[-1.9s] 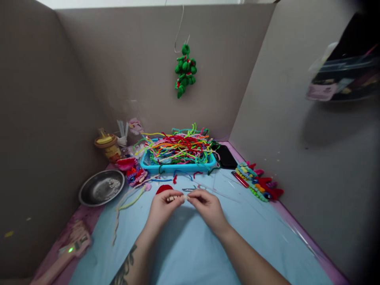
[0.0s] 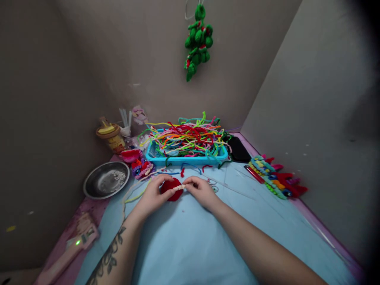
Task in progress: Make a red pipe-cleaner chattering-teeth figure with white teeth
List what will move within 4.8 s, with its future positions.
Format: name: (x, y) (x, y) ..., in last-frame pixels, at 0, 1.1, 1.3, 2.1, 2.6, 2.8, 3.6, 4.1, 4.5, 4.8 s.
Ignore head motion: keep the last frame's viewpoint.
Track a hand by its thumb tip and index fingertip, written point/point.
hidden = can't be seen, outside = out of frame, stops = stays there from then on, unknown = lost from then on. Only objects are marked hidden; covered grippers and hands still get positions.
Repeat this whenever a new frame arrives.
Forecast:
left hand: (175, 190)/(175, 183) (177, 189)/(177, 189) (178, 203)/(175, 176) (177, 200)/(173, 176) stops
right hand: (186, 186)/(183, 185) (179, 190)/(176, 190) (180, 190)/(176, 190) (182, 195)/(175, 193) (182, 194)/(176, 193) (182, 196)/(176, 196) (182, 197)/(174, 195) (189, 185)/(185, 185) stops

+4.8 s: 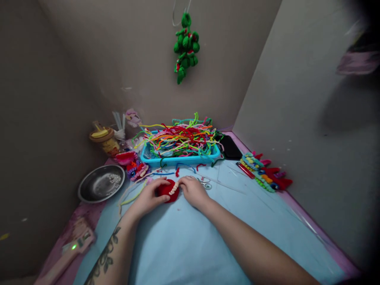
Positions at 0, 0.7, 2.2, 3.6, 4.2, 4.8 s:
red pipe-cleaner disc: (169, 190) (168, 192) (177, 187) (175, 183) (175, 181) (175, 179)
coiled white pipe-cleaner teeth: (174, 188) (172, 190) (176, 190) (178, 195) (174, 191) (175, 188)
left hand: (170, 197)/(171, 185) (169, 206)/(167, 178) (171, 190)/(170, 176) (173, 193)/(175, 191) (171, 185)/(171, 189) (174, 190)/(174, 186)
right hand: (183, 185)/(178, 186) (180, 187)/(176, 188) (180, 188)/(183, 188) (179, 195)/(172, 194) (175, 195)/(175, 192) (180, 187)/(178, 189)

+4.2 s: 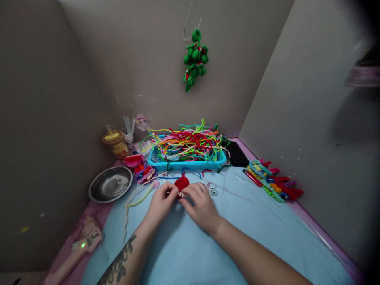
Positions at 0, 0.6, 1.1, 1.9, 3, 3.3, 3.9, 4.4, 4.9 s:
red pipe-cleaner disc: (182, 184) (182, 183) (183, 184) (183, 185) (178, 183) (180, 183) (182, 185) (183, 193) (180, 192)
coiled white pipe-cleaner teeth: (181, 195) (182, 192) (183, 192) hidden hidden hidden hidden (189, 197) (187, 193)
left hand: (178, 189)/(178, 193) (181, 194)/(181, 190) (181, 194)/(182, 190) (181, 193)/(182, 195) (181, 196)/(184, 196) (181, 197)/(184, 197) (181, 197)/(185, 197) (189, 203)/(187, 186) (185, 196)/(181, 180)
right hand: (182, 198)/(181, 196) (187, 191)/(185, 193) (188, 192)/(186, 193) (188, 193)/(186, 195) (188, 191)/(183, 188) (187, 192)/(184, 190) (189, 193)/(187, 194) (187, 189)/(190, 192) (187, 189)/(190, 193)

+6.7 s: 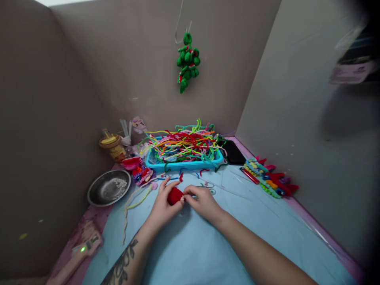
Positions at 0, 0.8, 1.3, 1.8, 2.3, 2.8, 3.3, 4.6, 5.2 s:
red pipe-cleaner disc: (175, 196) (174, 195) (176, 196) (177, 199) (176, 196) (183, 187) (179, 199) stops
coiled white pipe-cleaner teeth: (182, 199) (180, 201) (182, 201) (183, 205) (183, 205) (184, 180) (177, 196) stops
left hand: (182, 199)/(180, 185) (180, 198)/(178, 183) (182, 201)/(180, 184) (185, 206)/(184, 188) (183, 199)/(178, 179) (180, 194)/(176, 176) (177, 201)/(183, 184) (176, 192)/(182, 187) (176, 192)/(183, 189)
right hand: (186, 196)/(181, 197) (185, 199)/(181, 199) (184, 193)/(184, 196) (184, 201)/(184, 202) (185, 195)/(187, 197) (189, 184)/(188, 181) (183, 193)/(185, 196) stops

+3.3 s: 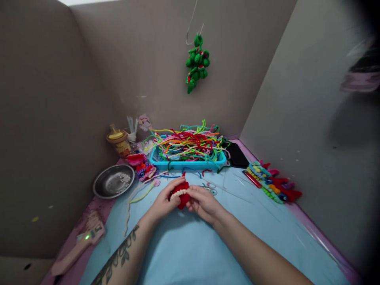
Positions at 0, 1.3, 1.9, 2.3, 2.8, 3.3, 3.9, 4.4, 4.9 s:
left hand: (180, 198)/(185, 181) (179, 189)/(185, 185) (179, 189)/(186, 186) (181, 190)/(187, 188) (180, 188)/(184, 185) (182, 191)/(185, 187) (178, 186)/(182, 182) (184, 190)/(188, 187) (166, 177)/(174, 176)

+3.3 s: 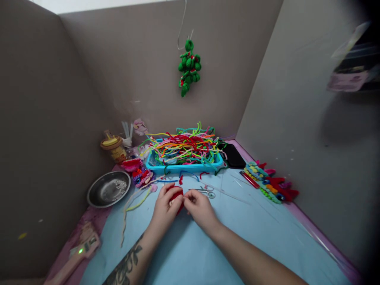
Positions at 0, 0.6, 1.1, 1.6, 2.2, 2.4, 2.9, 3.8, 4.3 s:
red pipe-cleaner disc: (178, 199) (177, 200) (180, 203) (180, 196) (179, 190) (174, 189) (177, 193) (174, 190) (172, 192)
left hand: (179, 196)/(183, 192) (175, 192)/(179, 187) (181, 196)/(185, 192) (162, 183)/(171, 181) (172, 191)/(174, 182) (169, 189)/(168, 180) (175, 193)/(172, 182) (167, 189)/(168, 183) (171, 192)/(168, 182)

